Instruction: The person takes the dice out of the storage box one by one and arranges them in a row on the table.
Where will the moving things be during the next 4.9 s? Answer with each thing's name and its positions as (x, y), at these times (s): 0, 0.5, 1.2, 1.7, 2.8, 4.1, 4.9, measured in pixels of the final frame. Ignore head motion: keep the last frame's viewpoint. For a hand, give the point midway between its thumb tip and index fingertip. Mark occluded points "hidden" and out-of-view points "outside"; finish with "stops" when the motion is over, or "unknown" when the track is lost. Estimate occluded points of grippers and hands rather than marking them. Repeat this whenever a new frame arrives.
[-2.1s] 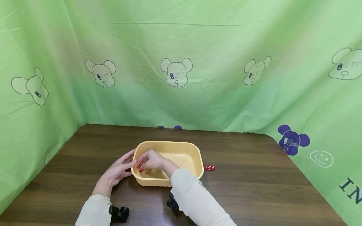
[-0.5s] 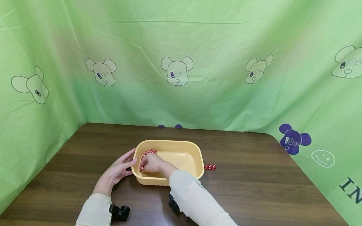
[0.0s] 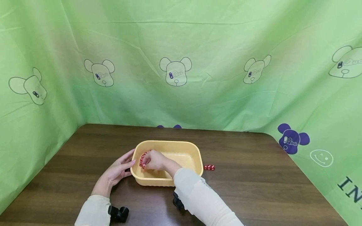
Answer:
red die with white dots: (144, 166) (157, 155) (198, 145) (214, 153) (217, 167) stops
right hand: (154, 168) (166, 156) (206, 146) (224, 154) (227, 168) (226, 159) (202, 142)

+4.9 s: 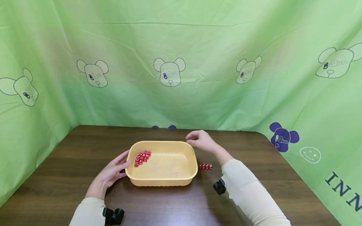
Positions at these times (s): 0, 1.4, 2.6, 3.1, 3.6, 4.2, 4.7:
red die with white dots: hidden hidden hidden (142, 163) (143, 163) (151, 155) (167, 150)
right hand: (196, 141) (152, 152) (149, 162) (151, 165) (153, 165) (161, 157) (175, 151)

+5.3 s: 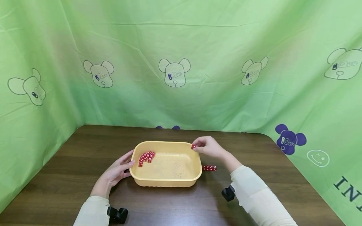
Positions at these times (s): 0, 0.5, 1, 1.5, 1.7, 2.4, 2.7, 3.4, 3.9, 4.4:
red die with white dots: (193, 146) (210, 151) (219, 159) (219, 166) stops
right hand: (202, 149) (219, 153) (229, 160) (229, 167) (228, 168) (228, 169) (229, 166) (225, 151) (209, 138) (187, 135)

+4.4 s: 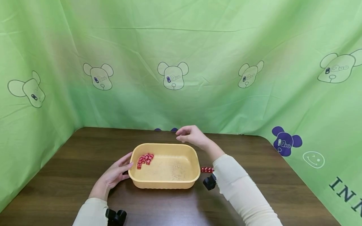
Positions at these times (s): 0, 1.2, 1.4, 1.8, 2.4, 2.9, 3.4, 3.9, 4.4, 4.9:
red die with white dots: hidden (148, 162) (148, 162) (148, 162) (148, 162) (149, 164) (149, 165) (150, 162) (158, 154) (169, 148)
right hand: (186, 137) (159, 152) (158, 155) (158, 159) (158, 162) (159, 165) (160, 166) (161, 163) (167, 156) (177, 149)

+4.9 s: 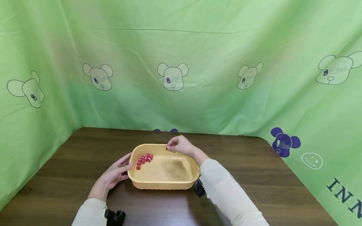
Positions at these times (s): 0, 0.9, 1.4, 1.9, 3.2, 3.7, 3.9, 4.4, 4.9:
red die with white dots: (169, 148) (200, 150) (215, 160) (219, 169) stops
right hand: (177, 149) (210, 151) (225, 160) (229, 169) (229, 168) (224, 147) (215, 140) (188, 140) (166, 146)

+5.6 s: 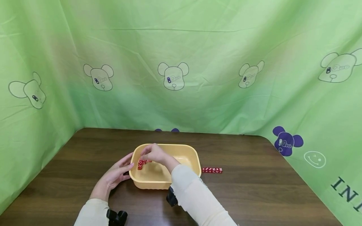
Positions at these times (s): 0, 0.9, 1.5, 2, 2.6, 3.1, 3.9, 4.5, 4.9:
red die with white dots: (139, 168) (140, 168) (140, 169) (140, 169) (141, 166) (150, 156) (177, 144) (205, 145) (217, 153)
right hand: (150, 158) (148, 165) (148, 169) (150, 171) (151, 168) (160, 158) (186, 145) (214, 146) (227, 154)

